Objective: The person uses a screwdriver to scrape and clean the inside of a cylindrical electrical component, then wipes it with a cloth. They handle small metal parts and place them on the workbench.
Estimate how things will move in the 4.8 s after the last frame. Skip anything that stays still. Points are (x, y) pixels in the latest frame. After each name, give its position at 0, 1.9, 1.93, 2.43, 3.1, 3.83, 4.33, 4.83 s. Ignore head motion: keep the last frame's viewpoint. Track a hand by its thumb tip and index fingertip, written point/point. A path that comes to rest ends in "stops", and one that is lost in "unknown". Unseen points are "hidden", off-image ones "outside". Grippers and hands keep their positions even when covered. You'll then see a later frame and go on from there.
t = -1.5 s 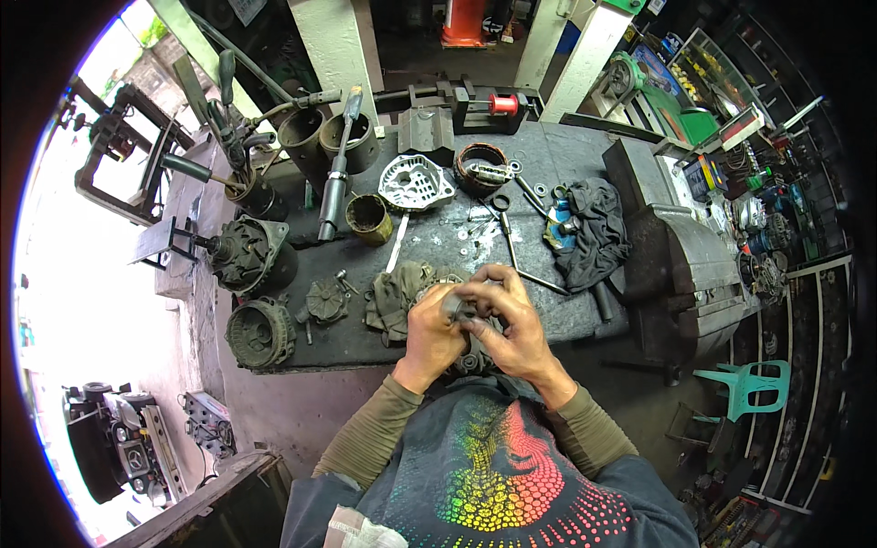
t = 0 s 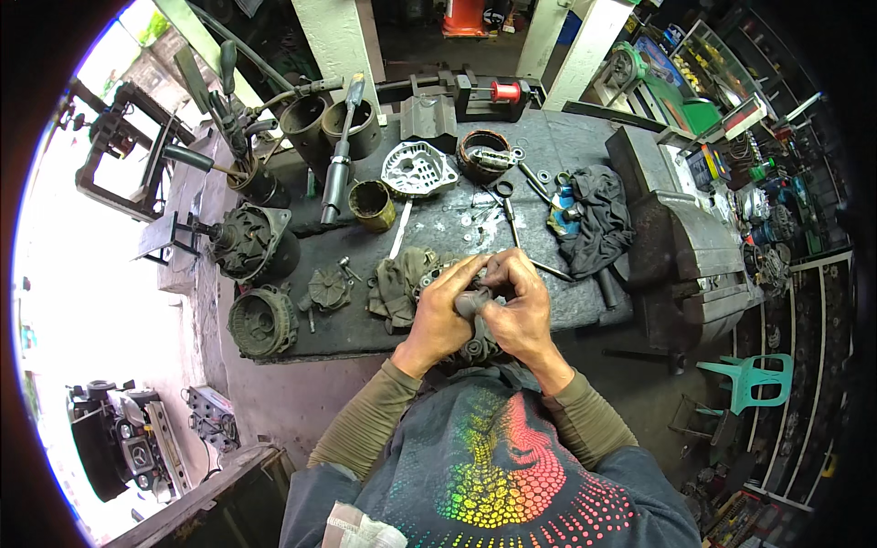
metal screwdriver: (470, 303) (479, 297) (479, 296) (468, 304) (547, 219) (503, 284) (492, 296) (500, 290)
left hand: (473, 299)/(481, 268) (472, 299)/(481, 277) (471, 297)/(480, 276) (480, 294)/(476, 272) (490, 293)/(479, 259) (492, 294)/(481, 271) (483, 294)/(482, 273) (478, 296)/(479, 273)
right hand: (464, 301)/(474, 280) (472, 306)/(492, 296) (470, 305)/(492, 298) (453, 319)/(438, 300) (614, 186)/(555, 161) (520, 291)/(511, 278) (492, 308)/(503, 309) (498, 300)/(509, 294)

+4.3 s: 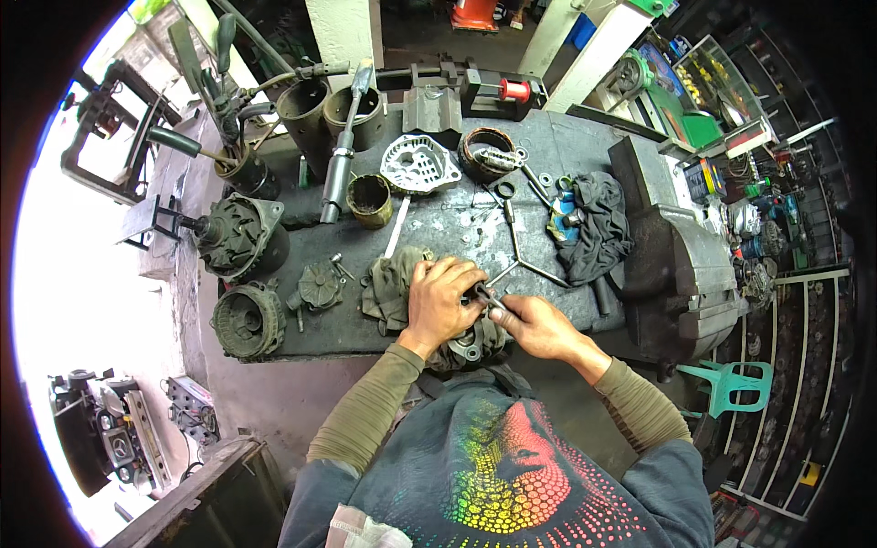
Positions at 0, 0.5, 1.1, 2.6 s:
right hand: (492, 314)/(501, 314) (499, 307)/(508, 300) (490, 309)/(496, 319) (510, 299)/(510, 290)

